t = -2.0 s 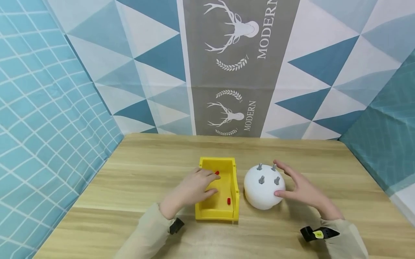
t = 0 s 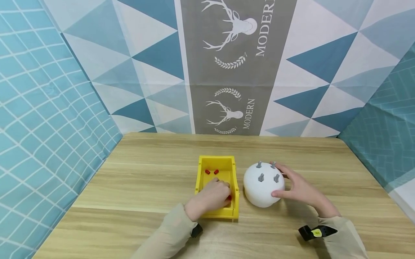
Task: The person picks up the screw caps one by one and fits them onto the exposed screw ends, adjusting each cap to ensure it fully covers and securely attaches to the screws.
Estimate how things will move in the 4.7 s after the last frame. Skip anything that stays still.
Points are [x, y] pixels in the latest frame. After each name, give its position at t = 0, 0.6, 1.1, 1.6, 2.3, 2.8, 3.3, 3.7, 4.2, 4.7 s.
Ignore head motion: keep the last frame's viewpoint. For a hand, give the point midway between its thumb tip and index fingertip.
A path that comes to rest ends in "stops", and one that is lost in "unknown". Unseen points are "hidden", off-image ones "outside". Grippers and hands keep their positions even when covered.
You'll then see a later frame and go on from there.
small red screw cap: [230, 198] [230, 196] hidden hidden [236, 176] [243, 170] [250, 167] [255, 165] [257, 161] [262, 159]
left hand: [225, 201] [225, 198] [222, 194] [223, 187] [232, 175] [240, 171] [249, 169] [253, 167] [255, 164] [262, 161]

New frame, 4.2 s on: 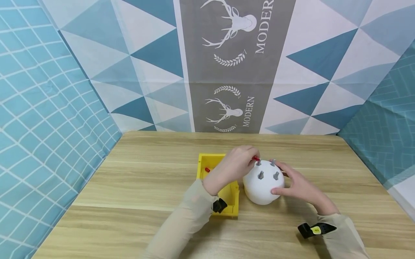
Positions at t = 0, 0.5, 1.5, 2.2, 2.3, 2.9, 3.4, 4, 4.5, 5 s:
small red screw cap: [256, 159] [262, 157] [271, 157] stops
left hand: [255, 162] [261, 159] [270, 159] [273, 159] stops

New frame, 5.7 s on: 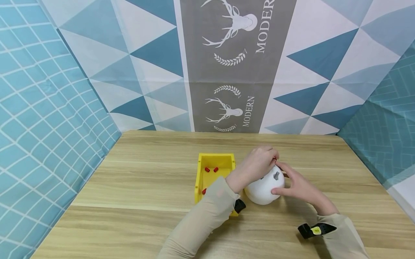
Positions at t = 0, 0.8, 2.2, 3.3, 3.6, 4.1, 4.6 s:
left hand: [275, 161] [275, 162] [261, 159] [231, 165] [223, 165] [214, 173] [212, 181]

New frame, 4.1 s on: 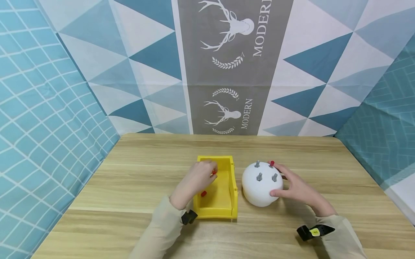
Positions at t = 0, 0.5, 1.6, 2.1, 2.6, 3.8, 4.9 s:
left hand: [212, 174] [211, 184] [207, 189] [206, 192] [206, 192] [211, 189] [208, 179]

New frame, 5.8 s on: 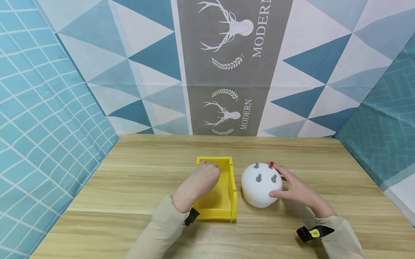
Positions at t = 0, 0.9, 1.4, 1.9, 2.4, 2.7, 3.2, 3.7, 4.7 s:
left hand: [211, 176] [223, 178] [224, 176] [227, 174] [231, 174] [234, 174] [237, 176] [238, 175] [241, 171]

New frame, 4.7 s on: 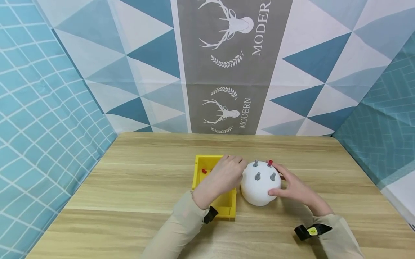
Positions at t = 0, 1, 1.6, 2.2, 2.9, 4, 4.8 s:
small red screw cap: hidden [247, 167] hidden hidden [250, 165] [254, 159] [256, 160]
left hand: [240, 170] [242, 168] [245, 166] [247, 164] [246, 163] [251, 159] [255, 158]

